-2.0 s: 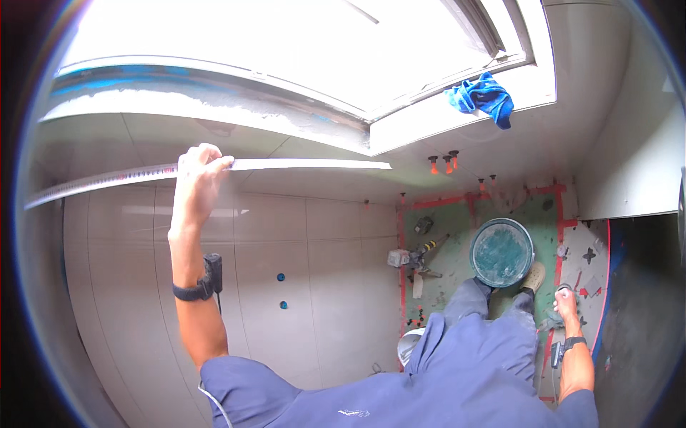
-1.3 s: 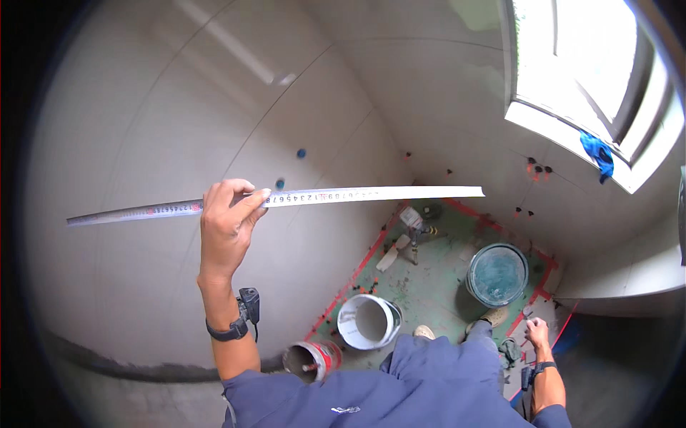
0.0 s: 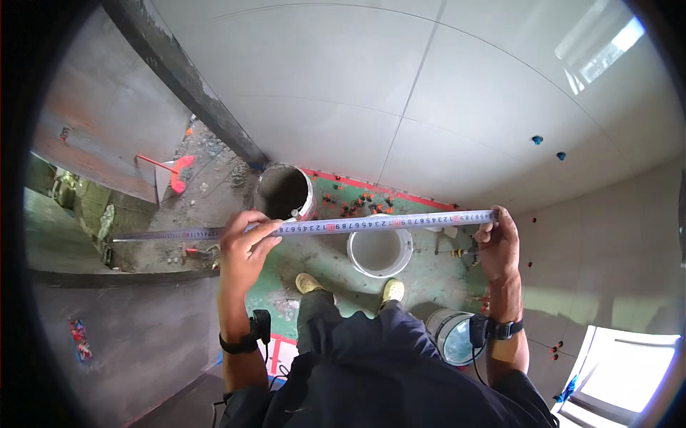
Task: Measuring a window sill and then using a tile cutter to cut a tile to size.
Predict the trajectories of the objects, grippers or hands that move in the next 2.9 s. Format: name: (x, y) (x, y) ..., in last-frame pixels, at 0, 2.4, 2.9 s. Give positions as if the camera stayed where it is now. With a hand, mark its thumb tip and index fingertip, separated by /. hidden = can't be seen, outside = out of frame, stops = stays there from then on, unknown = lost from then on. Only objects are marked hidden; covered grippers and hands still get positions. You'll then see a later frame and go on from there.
left hand: (279, 241)/(279, 223) (121, 268)/(122, 269) (98, 260)/(99, 262)
right hand: (506, 212)/(494, 210) (136, 178)/(137, 177) (114, 198)/(117, 198)

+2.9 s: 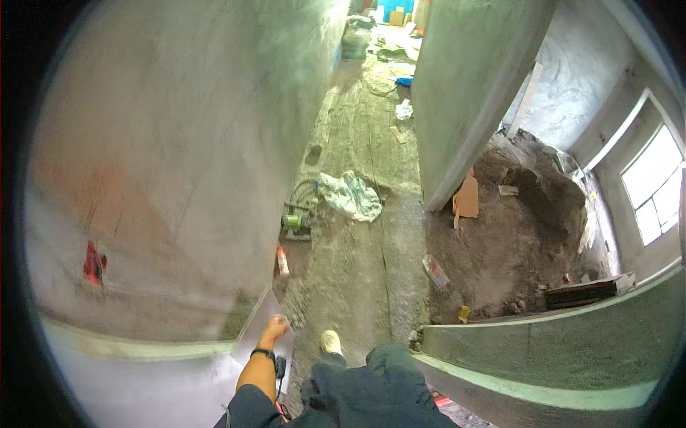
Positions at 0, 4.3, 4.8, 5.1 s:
left hand: (281, 326)/(279, 328) outside (398, 14)/(396, 14) (396, 21)/(396, 22)
right hand: (423, 401)/(421, 398) outside (436, 31)/(436, 32) (420, 17)/(420, 18)

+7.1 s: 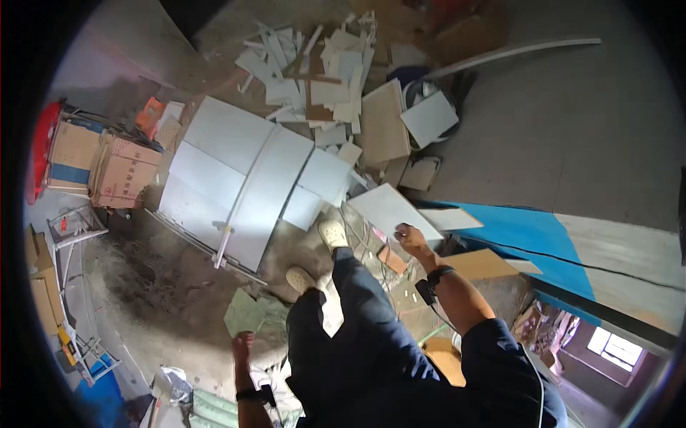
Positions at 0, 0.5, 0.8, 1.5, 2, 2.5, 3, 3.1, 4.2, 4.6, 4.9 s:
small brown tile offcut: hidden (390, 182) (390, 182) (390, 182) (384, 183) (392, 177) (404, 175) (402, 176) (401, 165) (377, 146) (377, 146)
left hand: (244, 331)/(250, 335) (287, 299)/(289, 299) (293, 322)/(294, 324) (289, 291)/(290, 299) (288, 292)/(289, 298) (294, 300)/(297, 304) (300, 299)/(300, 302) (297, 300)/(299, 304) (298, 291)/(301, 294) (307, 285)/(310, 288) (307, 289)/(310, 291)
right hand: (393, 235)/(396, 230) (414, 207)/(415, 204) (402, 194)/(401, 198) (393, 203)/(393, 205) (392, 204)/(394, 208) (405, 194)/(406, 194) (423, 186)/(422, 184) (423, 184)/(422, 183) (431, 170)/(436, 166) (405, 163)/(410, 164) (405, 166)/(408, 168)

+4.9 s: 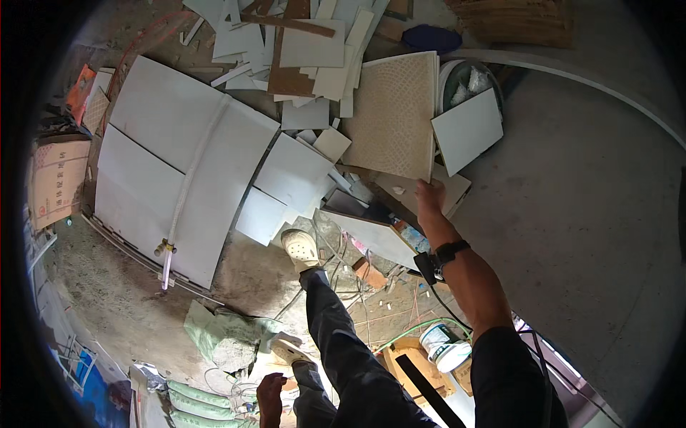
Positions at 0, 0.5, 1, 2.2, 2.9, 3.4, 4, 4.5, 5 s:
large beige tile with textured back: (392, 116) (388, 115) (368, 117) (292, 216) (204, 394) (170, 321) (167, 297) (163, 272) (163, 275)
left hand: (278, 380)/(281, 377) (283, 373)/(287, 369) (280, 375)/(283, 371) (247, 371)/(250, 365) (290, 421)/(294, 416) (186, 318)/(200, 314) (169, 302)/(173, 296) (149, 296)/(152, 285) (152, 296)/(157, 284)
right hand: (419, 180)/(421, 180) (410, 179)/(418, 179) (380, 152)/(391, 145) (393, 254)/(402, 224) (247, 392)/(241, 385) (204, 313)/(195, 313) (176, 285)/(167, 288) (163, 274)/(156, 280) (170, 277)/(164, 281)

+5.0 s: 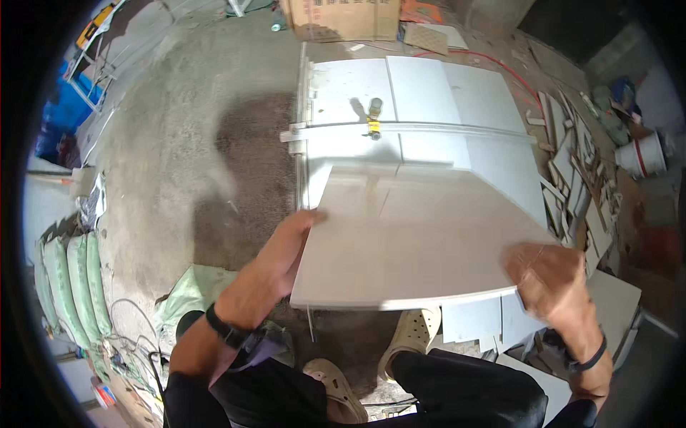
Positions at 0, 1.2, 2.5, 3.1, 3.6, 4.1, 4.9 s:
large beige tile with textured back: (407, 235) (446, 227) (388, 235) (396, 226) (388, 213) (386, 201) (383, 201)
long white tile strip: (427, 110) (427, 110) (439, 96) (457, 85) stops
tile cutter sliding ruler arm with yellow cutting head: (409, 127) (409, 127) (409, 127) (409, 127) (409, 127) (409, 127) (393, 132)
left hand: (324, 215)/(350, 222) (396, 235)/(403, 223) (326, 247)/(331, 259) (337, 243)/(343, 252) (338, 231)/(332, 232) (350, 233)/(327, 220) (378, 297)/(369, 255)
right hand: (519, 271)/(515, 262) (498, 276)/(486, 258) (449, 160)/(438, 150) (465, 237)/(464, 228) (455, 214)/(455, 210) (453, 204)/(453, 200) (410, 138)/(410, 125)

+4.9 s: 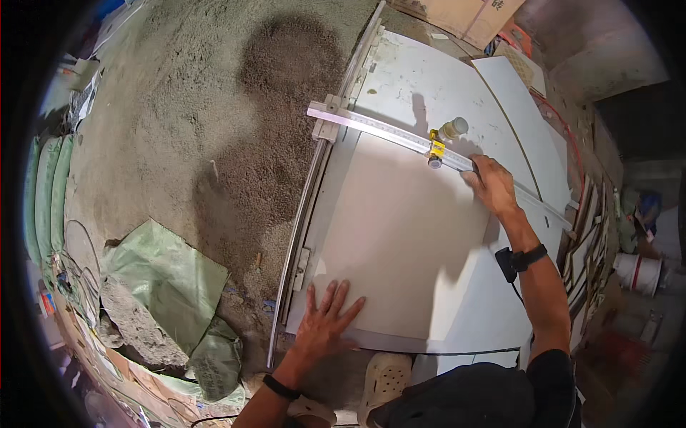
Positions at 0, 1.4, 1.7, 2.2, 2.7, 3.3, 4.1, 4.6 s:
large beige tile with textured back: (402, 235) (400, 198) stops
tile cutter sliding ruler arm with yellow cutting head: (450, 158) (465, 111) (465, 111) (471, 112) (475, 124) (459, 186) (428, 281) (427, 283)
left hand: (356, 348)/(364, 301) (369, 292)/(366, 245) stops
right hand: (468, 177)/(474, 160) (470, 194)/(482, 181) (471, 194)/(482, 180) (454, 105)/(440, 114) (449, 117)/(438, 121) (432, 179)/(420, 184) (403, 277)/(388, 280) (389, 286)/(385, 295)

